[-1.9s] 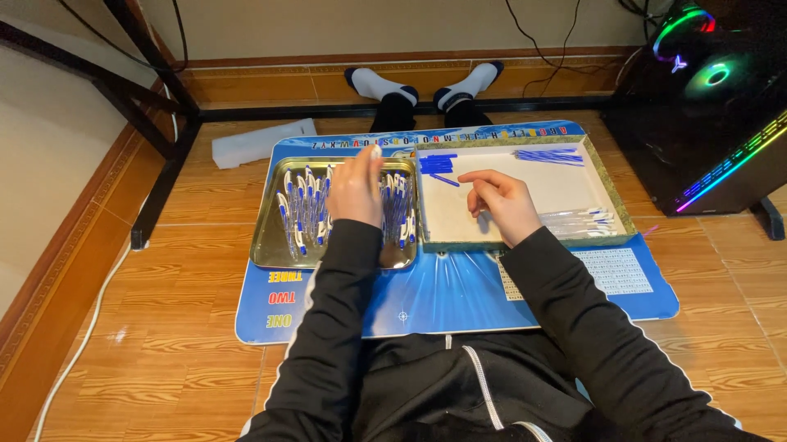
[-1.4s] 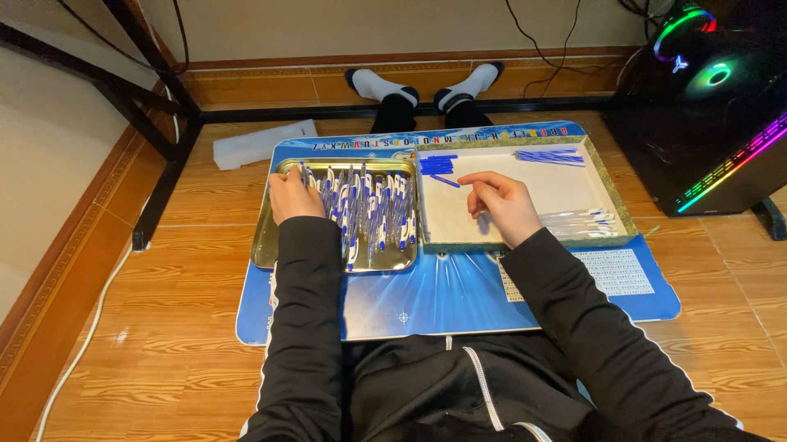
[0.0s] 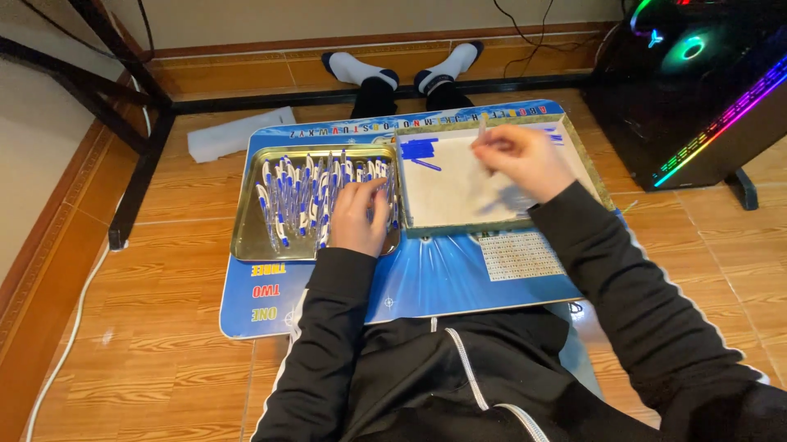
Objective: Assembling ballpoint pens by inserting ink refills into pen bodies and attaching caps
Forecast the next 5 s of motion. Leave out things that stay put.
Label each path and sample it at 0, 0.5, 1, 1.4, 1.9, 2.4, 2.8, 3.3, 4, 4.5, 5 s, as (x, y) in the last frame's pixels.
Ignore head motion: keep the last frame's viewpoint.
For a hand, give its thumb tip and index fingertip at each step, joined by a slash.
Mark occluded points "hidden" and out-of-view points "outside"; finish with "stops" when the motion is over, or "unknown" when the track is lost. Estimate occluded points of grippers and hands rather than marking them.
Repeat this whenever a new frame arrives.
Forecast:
clear pen barrel with white clip: (482, 138) (412, 181) (406, 191) (400, 190) (381, 237) (407, 182) (408, 186) (409, 186) (412, 191) (404, 192) (397, 187)
left hand: (382, 194)/(385, 181) (386, 200)/(389, 187) (382, 203)/(389, 192) (375, 197)/(383, 190) (338, 167)/(359, 183) (420, 176)/(424, 169) (426, 183)/(428, 171) (425, 183)/(426, 177) (431, 189)/(428, 181) (425, 186)/(424, 178) (413, 175)/(422, 170)
right hand: (479, 155)/(479, 144) (427, 218)/(421, 197) (415, 232)/(412, 216) (410, 213)/(408, 208) (419, 182)/(417, 181) (428, 162)/(431, 159) (431, 175)/(432, 169) (432, 169)/(432, 166) (431, 171)/(431, 167) (427, 171)/(427, 169) (472, 160)/(479, 140)

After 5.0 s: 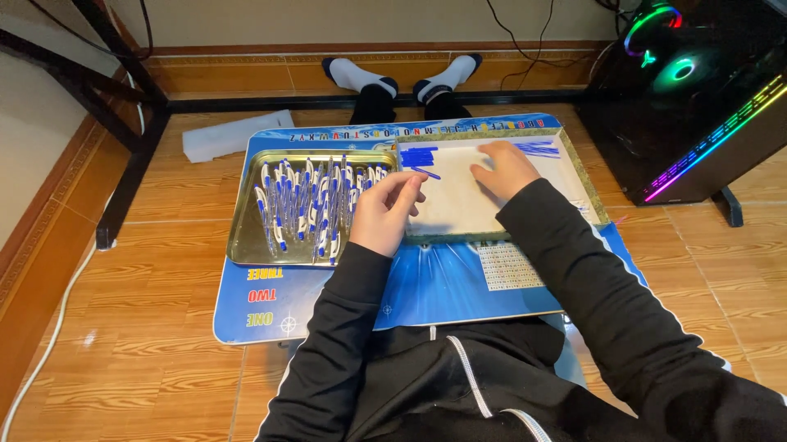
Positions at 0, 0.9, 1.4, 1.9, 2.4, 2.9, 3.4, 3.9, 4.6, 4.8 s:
thin blue ink refill: hidden (509, 165) (505, 181) (487, 149) (475, 145) (477, 141) (478, 144) (462, 155) hidden hidden
left hand: (418, 180)/(426, 176) (418, 183)/(427, 179) (430, 195)/(434, 190) (424, 188)/(426, 187) (425, 180)/(426, 175) (437, 185)/(438, 182) (435, 181)/(436, 179) (435, 181)/(436, 175) (433, 185)/(432, 184) (436, 187)/(433, 184)
right hand: (472, 169)/(479, 149) (506, 175)/(521, 171) (518, 190)/(519, 188) (501, 166)/(488, 151) (473, 149)/(462, 149) (475, 145)/(475, 132) (477, 143)/(472, 138) (460, 155)/(456, 157) (431, 191)/(429, 178) (428, 178)/(434, 177)

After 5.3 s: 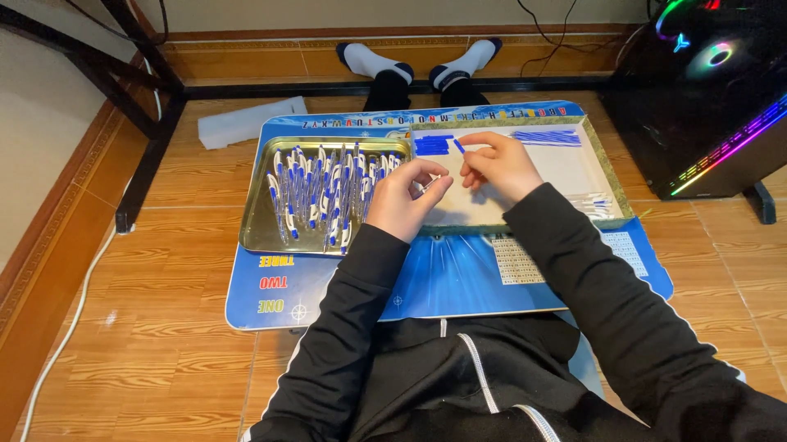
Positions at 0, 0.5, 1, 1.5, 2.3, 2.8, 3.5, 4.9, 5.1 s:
clear pen barrel with white clip: (423, 185) (421, 186) (421, 185) (424, 183) (426, 183) (433, 183) (433, 175) (459, 187) (455, 186)
blue pen cap: (460, 146) (457, 164) (456, 164) (452, 165) (446, 172) (449, 174) (456, 158) (475, 182) (478, 176)
left hand: (448, 180)/(445, 174) (442, 178)/(441, 176) (442, 180)/(440, 174) (444, 179)/(439, 173) (444, 183)/(435, 168) (448, 184)/(444, 173) (448, 170)/(446, 166) (462, 193)/(458, 189) (457, 193)/(451, 188)
right hand: (468, 158)/(459, 144) (460, 163)/(451, 162) (465, 161)/(454, 151) (465, 155)/(460, 140) (456, 162)/(454, 163) (459, 164)/(455, 164) (468, 149)/(467, 141) (453, 156)/(434, 142) (461, 149)/(440, 137)

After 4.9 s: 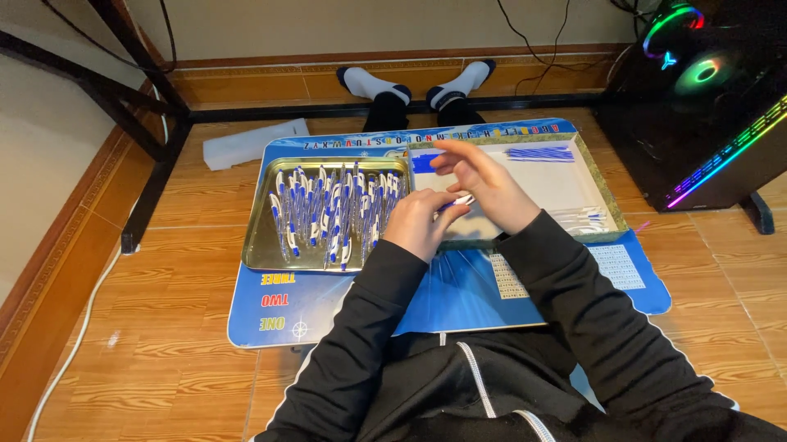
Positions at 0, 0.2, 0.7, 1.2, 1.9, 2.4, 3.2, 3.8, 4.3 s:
clear pen barrel with white clip: (454, 203) (450, 202) (445, 193) (392, 168) (298, 190) hidden hidden hidden hidden
clear pen barrel with white clip: hidden hidden hidden hidden hidden hidden (547, 215) (545, 190) (457, 221)
left hand: (456, 208)/(453, 205) (452, 209)/(447, 204) (466, 206)/(455, 203) (396, 175)/(390, 177) (310, 199)/(300, 192) (315, 199)/(310, 195) (326, 195)/(318, 186) (407, 240)/(413, 224) (434, 248)/(431, 228)
right hand: (446, 173)/(429, 161) (454, 167)/(434, 156) (451, 167)/(430, 161) (469, 152)/(446, 153) (507, 206)/(505, 196) (544, 218)/(543, 210) (551, 221)/(545, 210) (542, 197)/(540, 191) (470, 223)/(468, 204)

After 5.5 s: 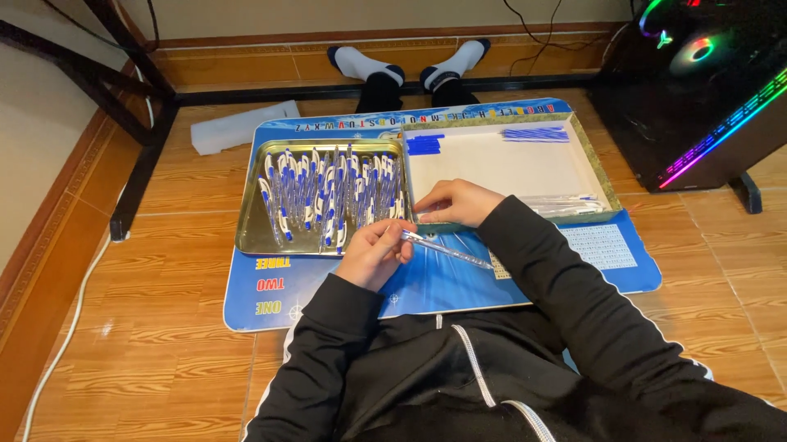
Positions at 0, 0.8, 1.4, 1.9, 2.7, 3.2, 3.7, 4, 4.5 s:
clear pen barrel with white clip: (445, 249) (446, 248) (446, 252) (446, 253) (436, 258) (377, 259) (399, 186) (418, 187) (420, 194)
left hand: (397, 222)/(415, 225) (396, 222)/(414, 225) (399, 223)/(415, 229) (399, 223)/(415, 228) (395, 218)/(412, 229) (359, 193)/(377, 222) (414, 179)/(404, 188) (428, 189)/(422, 187) (429, 190)/(424, 192)
right hand: (423, 223)/(418, 209) (417, 222)/(419, 215) (420, 224)/(421, 215) (419, 220)/(419, 210) (420, 223)/(422, 209) (422, 216)/(423, 202) (425, 205)/(423, 195) (434, 180)/(432, 171) (431, 176)/(430, 161)

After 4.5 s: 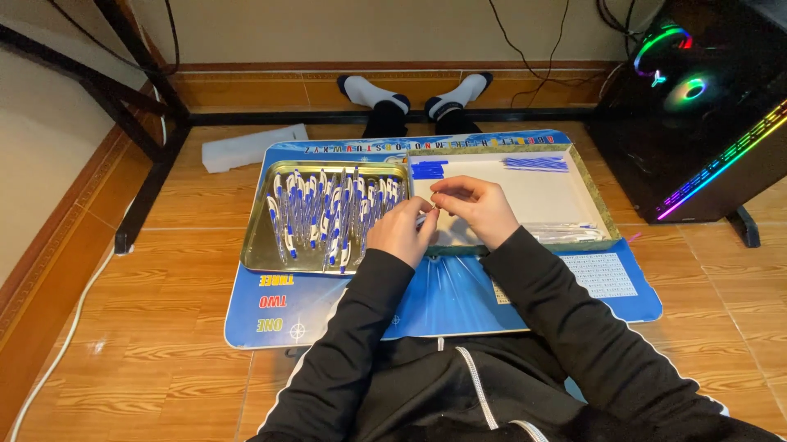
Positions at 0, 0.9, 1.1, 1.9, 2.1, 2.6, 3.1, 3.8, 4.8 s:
thin blue ink refill: hidden hidden hidden hidden hidden (528, 159) (510, 159) (472, 195) hidden
left hand: (432, 214)/(427, 215) (437, 211)/(432, 203) (438, 215)/(434, 207) (442, 212)/(442, 208) (444, 215)/(444, 209) (445, 217)/(445, 212) (428, 212)/(428, 203) (440, 218)/(439, 215) (438, 214)/(428, 211)
right hand: (434, 201)/(433, 186) (448, 205)/(435, 182) (445, 205)/(432, 186) (546, 173)/(542, 164) (547, 169)/(545, 165) (550, 167)/(556, 164) (513, 177)/(517, 167) (501, 176)/(494, 178) (434, 189)/(428, 166)

